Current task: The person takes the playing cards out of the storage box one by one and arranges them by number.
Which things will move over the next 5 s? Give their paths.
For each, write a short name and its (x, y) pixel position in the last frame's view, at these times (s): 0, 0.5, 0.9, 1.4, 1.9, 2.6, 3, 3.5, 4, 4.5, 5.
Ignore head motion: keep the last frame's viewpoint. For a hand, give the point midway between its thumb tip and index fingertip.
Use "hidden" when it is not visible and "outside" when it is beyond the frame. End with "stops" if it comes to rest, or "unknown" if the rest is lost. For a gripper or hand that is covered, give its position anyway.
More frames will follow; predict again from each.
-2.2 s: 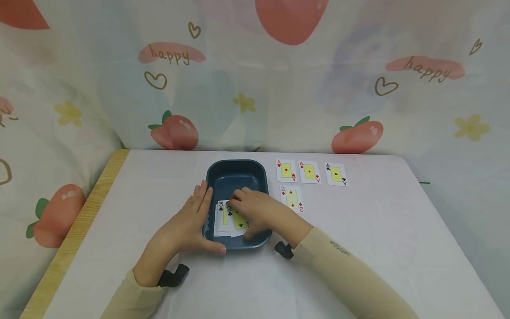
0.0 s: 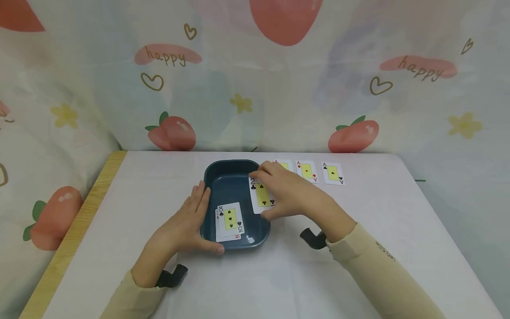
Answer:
two of spades playing card: (263, 195) (286, 194) (301, 193) (313, 194) stops
right hand: (264, 195) (288, 193) (304, 193) (315, 194) (316, 197) (309, 193) (284, 194) (251, 210) (237, 222) (237, 222) (232, 224)

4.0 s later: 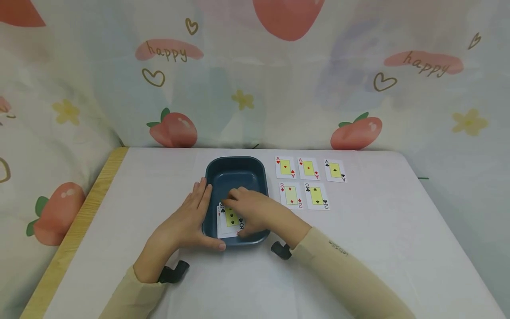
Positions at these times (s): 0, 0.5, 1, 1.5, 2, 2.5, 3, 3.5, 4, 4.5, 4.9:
three of spades playing card: (232, 216) (228, 222) (229, 224) (230, 222) (238, 209) (256, 207) (274, 212) (291, 219) (296, 229) stops
right hand: (239, 219) (239, 220) (233, 222) (233, 223) (244, 209) (262, 207) (279, 211) (295, 217) (300, 228) stops

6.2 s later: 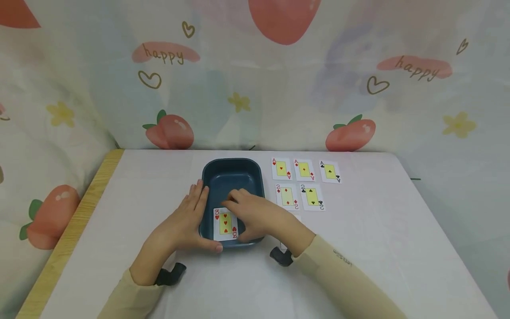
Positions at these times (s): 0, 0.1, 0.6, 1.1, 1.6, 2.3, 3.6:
three of hearts playing card: (226, 223) (225, 224) (225, 224) (226, 221) (226, 218) (229, 211) (298, 212)
right hand: (238, 221) (237, 223) (233, 225) (229, 226) (230, 223) (229, 211) (297, 211)

